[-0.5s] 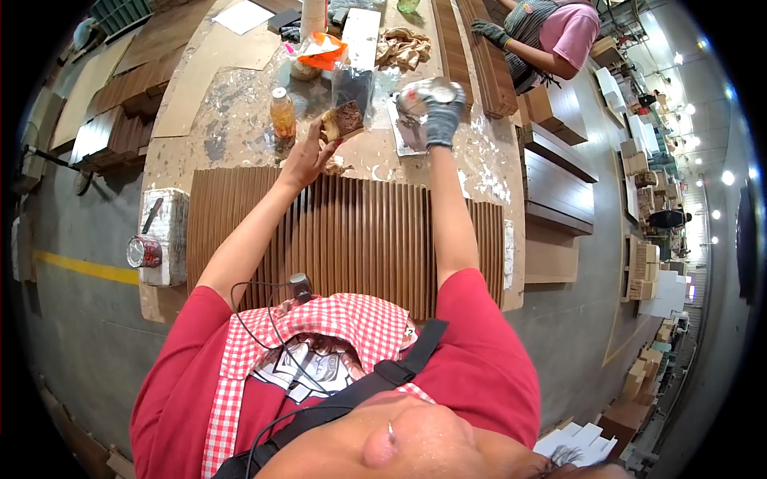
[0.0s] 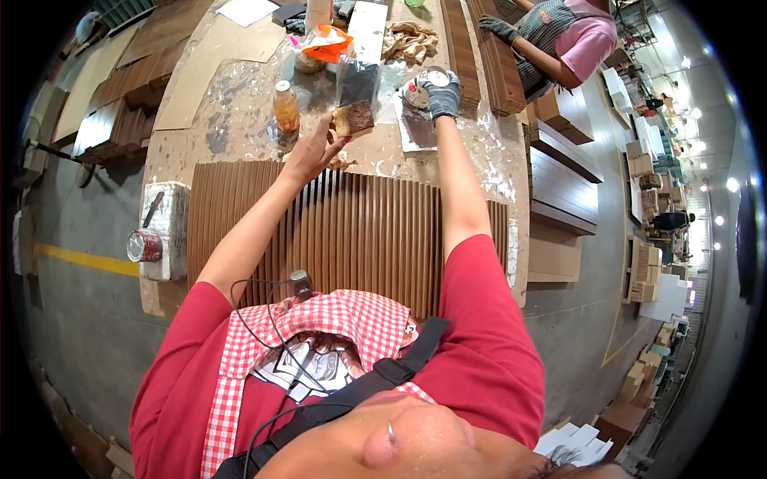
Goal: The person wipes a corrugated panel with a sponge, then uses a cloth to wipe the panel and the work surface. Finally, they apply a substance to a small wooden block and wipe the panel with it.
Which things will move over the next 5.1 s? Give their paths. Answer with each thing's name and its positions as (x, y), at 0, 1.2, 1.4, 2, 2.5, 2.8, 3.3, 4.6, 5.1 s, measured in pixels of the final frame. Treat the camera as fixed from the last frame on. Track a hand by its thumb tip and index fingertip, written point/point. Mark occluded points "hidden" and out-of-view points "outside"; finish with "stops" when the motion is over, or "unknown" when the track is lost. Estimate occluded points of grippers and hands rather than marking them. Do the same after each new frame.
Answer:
yellow sponge with brown stain: (352, 119) (411, 128) (410, 125) (434, 192) (432, 289) (451, 329) (460, 321) (483, 163) (473, 189)
left hand: (344, 140)/(330, 115) (340, 134)/(338, 119) (337, 134)/(337, 121) (328, 127)/(330, 121) (322, 187)/(324, 165) (316, 198)/(319, 174) (320, 196)/(322, 173) (224, 153)/(216, 139) unknown
right hand: (421, 78)/(442, 72) (408, 123)/(418, 110) (405, 125)/(416, 113) (454, 194)/(439, 180) (447, 295)/(446, 281) (458, 335)/(462, 321) (470, 332)/(465, 314) (483, 168)/(484, 150) (478, 197)/(479, 180)

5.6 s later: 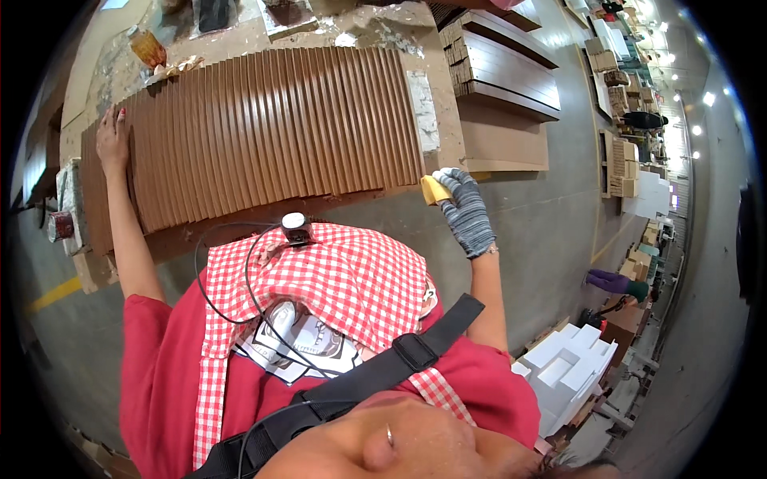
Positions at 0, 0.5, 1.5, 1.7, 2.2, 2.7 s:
yellow sponge with brown stain: (434, 189) (402, 49) (438, 144) (417, 64) (406, 66) (407, 93)
right hand: (444, 195)/(441, 170) (406, 57)/(408, 38) (445, 157)/(447, 128) (421, 75)/(425, 52) (412, 69)/(406, 50) (416, 101)/(407, 81)

